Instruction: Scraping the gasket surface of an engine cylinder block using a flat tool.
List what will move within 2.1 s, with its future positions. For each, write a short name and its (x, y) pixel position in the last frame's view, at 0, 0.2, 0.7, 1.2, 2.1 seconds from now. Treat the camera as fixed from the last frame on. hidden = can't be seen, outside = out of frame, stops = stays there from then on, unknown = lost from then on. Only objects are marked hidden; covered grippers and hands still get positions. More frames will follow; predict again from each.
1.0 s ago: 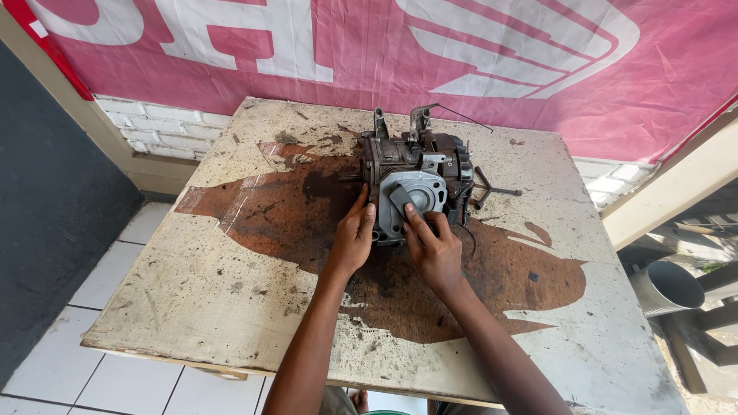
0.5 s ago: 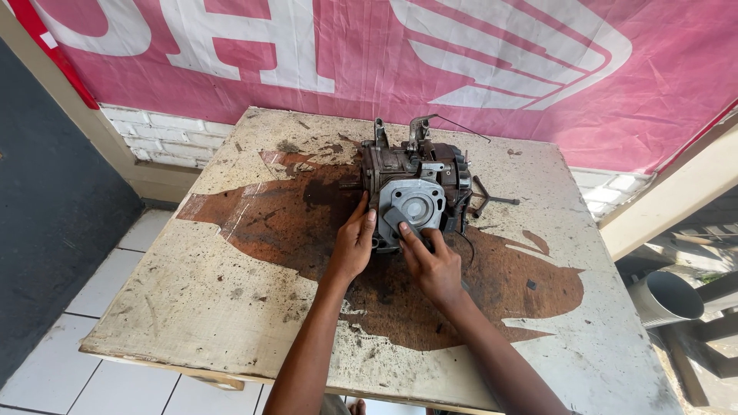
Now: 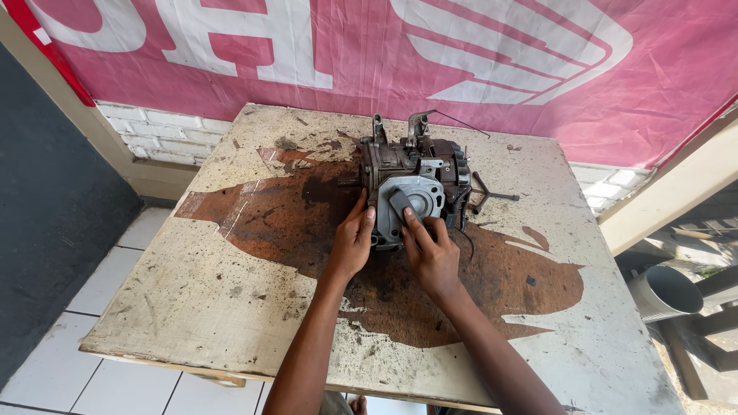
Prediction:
flat gray scraping block: (401, 205) (398, 210) (394, 211) (397, 209) (394, 221)

